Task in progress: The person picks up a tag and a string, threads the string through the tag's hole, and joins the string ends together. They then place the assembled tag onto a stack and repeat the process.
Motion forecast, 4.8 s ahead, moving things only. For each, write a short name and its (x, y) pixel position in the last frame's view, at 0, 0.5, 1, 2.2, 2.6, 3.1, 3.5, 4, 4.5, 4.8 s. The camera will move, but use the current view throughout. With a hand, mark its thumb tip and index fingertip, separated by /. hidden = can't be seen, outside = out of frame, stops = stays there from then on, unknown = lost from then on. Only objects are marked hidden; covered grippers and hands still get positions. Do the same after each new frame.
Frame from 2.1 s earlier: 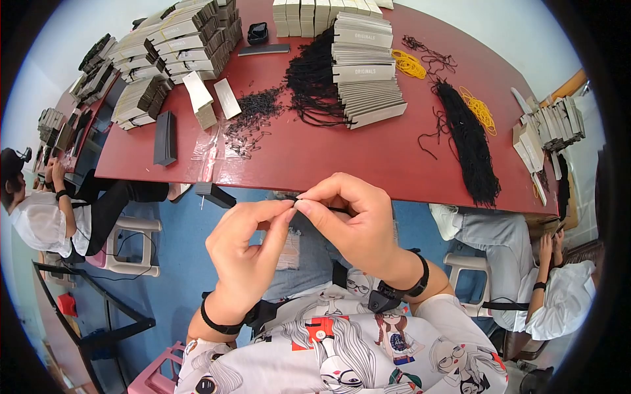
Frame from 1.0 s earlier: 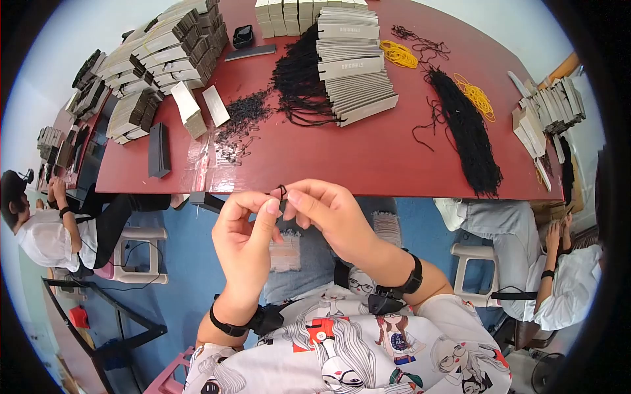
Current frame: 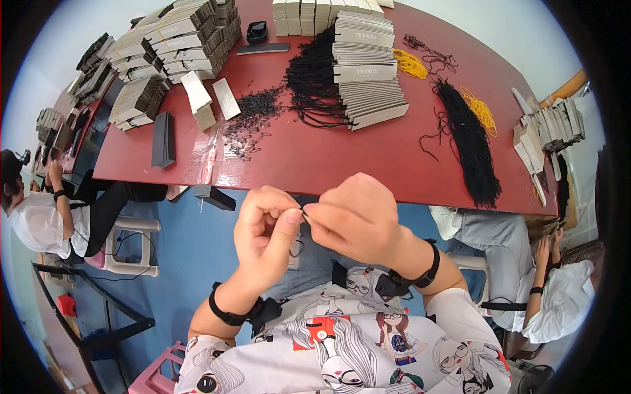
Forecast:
black string: (303, 212) (308, 227) (277, 220) (269, 217) (302, 205) (302, 211) (298, 216) stops
left hand: (302, 215)/(296, 208) (303, 230)/(297, 225) (297, 217)/(291, 207) (294, 214)/(290, 202) (297, 212)/(294, 204) (297, 216)/(296, 207) (294, 220)/(292, 214) (294, 222)/(291, 213) (289, 221)/(288, 210) (285, 222)/(281, 213)
right hand: (321, 213)/(322, 205) (318, 228)/(317, 217) (311, 213)/(310, 206) (310, 207)/(309, 202) (313, 203)/(310, 199) (320, 217)/(321, 210) (323, 220)/(317, 212) (326, 211)/(328, 205) (316, 218)/(318, 204) (317, 214)/(318, 206)

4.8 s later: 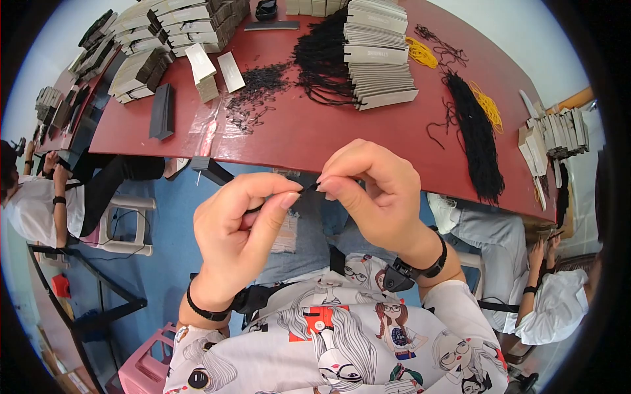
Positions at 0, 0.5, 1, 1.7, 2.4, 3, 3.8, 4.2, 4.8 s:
black string: (306, 189) (202, 215) (145, 237) (173, 223) (196, 189) (208, 181) (198, 200) (180, 204) (287, 189)
white paper tag: (200, 61) (200, 61) (193, 56) (219, 188) (215, 181) (224, 180) (217, 198) (208, 216) (267, 206)
left hand: (289, 195)/(285, 184) (175, 251)/(182, 247) (145, 240)/(149, 236) (178, 225)/(182, 220) (193, 197)/(194, 193) (206, 180)/(206, 177) (190, 205)/(198, 198) (172, 208)/(185, 205) (266, 207)/(261, 198)
right hand: (325, 186)/(327, 179) (238, 173)/(247, 177) (192, 64)/(214, 54) (236, 195)/(236, 184) (233, 189)/(233, 180) (239, 187)/(237, 173) (227, 214)/(223, 205) (229, 210)/(228, 205) (297, 187)/(294, 184)

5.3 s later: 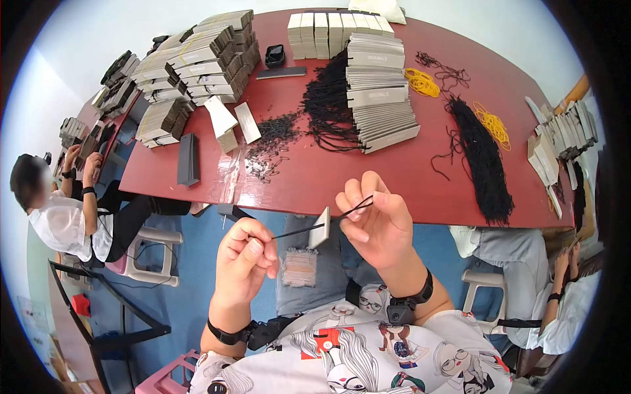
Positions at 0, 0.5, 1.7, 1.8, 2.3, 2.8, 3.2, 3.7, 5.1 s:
black string: (314, 227) (310, 225) (329, 222) (337, 209) (287, 202) (288, 200) (339, 89) (334, 98) hidden
white paper tag: (319, 229) (318, 227) (314, 269) (317, 275) (323, 234) (343, 223) (383, 94) (375, 98) (377, 98)
left hand: (257, 241)/(263, 236) (259, 238)/(264, 225) (308, 251)/(315, 229) (314, 256)/(322, 231) (307, 223)/(310, 197) (303, 216)/(308, 214) (304, 92)/(309, 86) (284, 119)/(276, 104) (298, 183)/(306, 180)
right hand: (378, 196)/(377, 203) (388, 193)/(381, 205) (346, 197)/(343, 196) (354, 175)/(350, 174) (330, 227)/(328, 181) (356, 232)/(362, 220) (399, 105)/(409, 97) (381, 99)/(384, 85) (510, 41)/(486, 28)

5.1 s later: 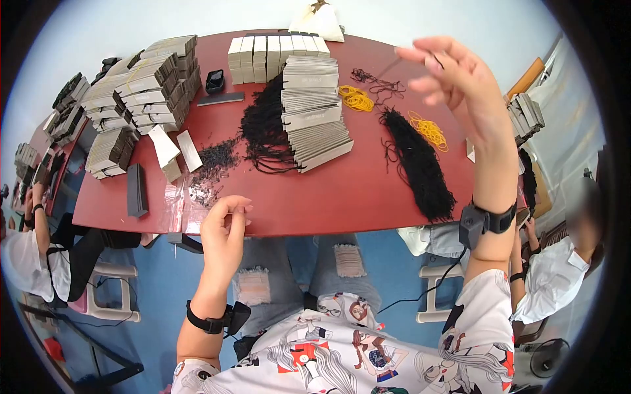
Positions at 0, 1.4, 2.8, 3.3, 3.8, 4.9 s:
black string: (419, 57) (287, 218) (250, 241) (250, 243) (248, 242) (247, 234)
left hand: (240, 207)/(247, 204) (276, 223)/(274, 210) (240, 247)/(230, 240) (241, 249)/(234, 242) (241, 251)/(234, 243) (237, 243)/(234, 240)
right hand: (435, 56)/(413, 46) (292, 217)/(295, 212) (263, 250)/(266, 246) (263, 251)/(269, 251) (263, 247)/(267, 245) (249, 243)/(244, 242)

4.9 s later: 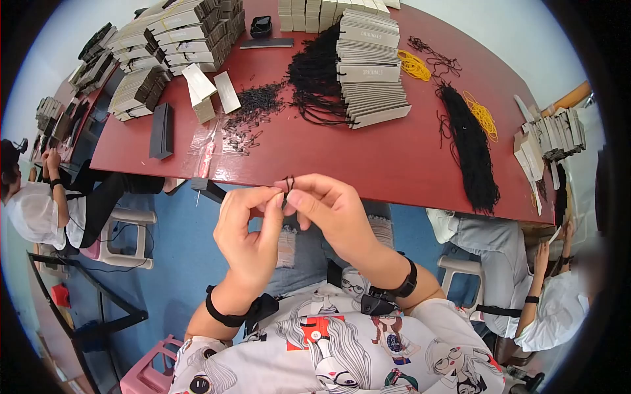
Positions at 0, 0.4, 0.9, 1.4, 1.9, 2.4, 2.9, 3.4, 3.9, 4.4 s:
black string: (288, 187) (296, 191) (293, 192) (294, 206) (295, 219) (282, 217) (285, 208) (285, 206) (287, 215) (263, 218)
left hand: (274, 196)/(271, 192) (281, 203)/(280, 197) (286, 197)/(281, 192) (286, 207)/(282, 205) (289, 207)/(292, 205) (286, 217)/(285, 214) (277, 209)/(282, 208) (280, 213)/(281, 209) (281, 222)/(278, 212) (275, 220)/(272, 211)
right hand: (290, 198)/(283, 197) (301, 202)/(305, 198) (306, 199)/(308, 193) (303, 209)/(301, 200) (311, 212)/(305, 206) (306, 220)/(306, 211) (294, 217)/(297, 201) (302, 213)/(303, 205) (306, 210)/(308, 203) (290, 205)/(289, 200)

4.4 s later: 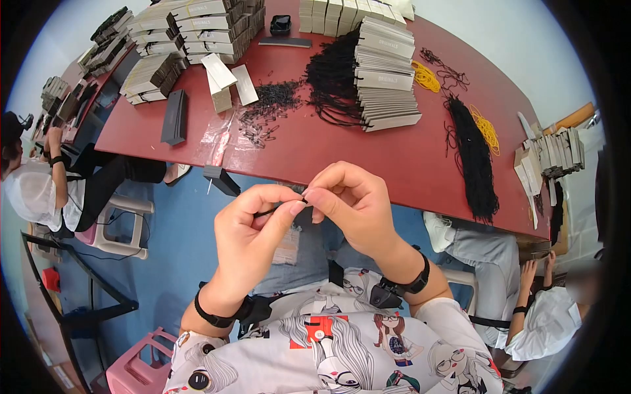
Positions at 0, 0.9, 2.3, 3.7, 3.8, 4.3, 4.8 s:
black string: (286, 205) (182, 252) (191, 209) (217, 195) (212, 197) (199, 208) (235, 199)
white paper tag: (219, 71) (205, 70) (225, 201) (220, 196) (219, 200) (224, 226) (255, 228)
left hand: (297, 208)/(295, 199) (183, 252)/(188, 246) (187, 215)/(196, 209) (212, 202)/(221, 204) (205, 205)/(214, 202) (188, 216)/(197, 212) (215, 214)/(220, 211)
right hand: (315, 194)/(312, 190) (215, 84)/(234, 79) (242, 208)/(244, 201) (226, 209)/(230, 202) (225, 212)/(225, 204) (225, 191)/(221, 198) (245, 182)/(242, 193)

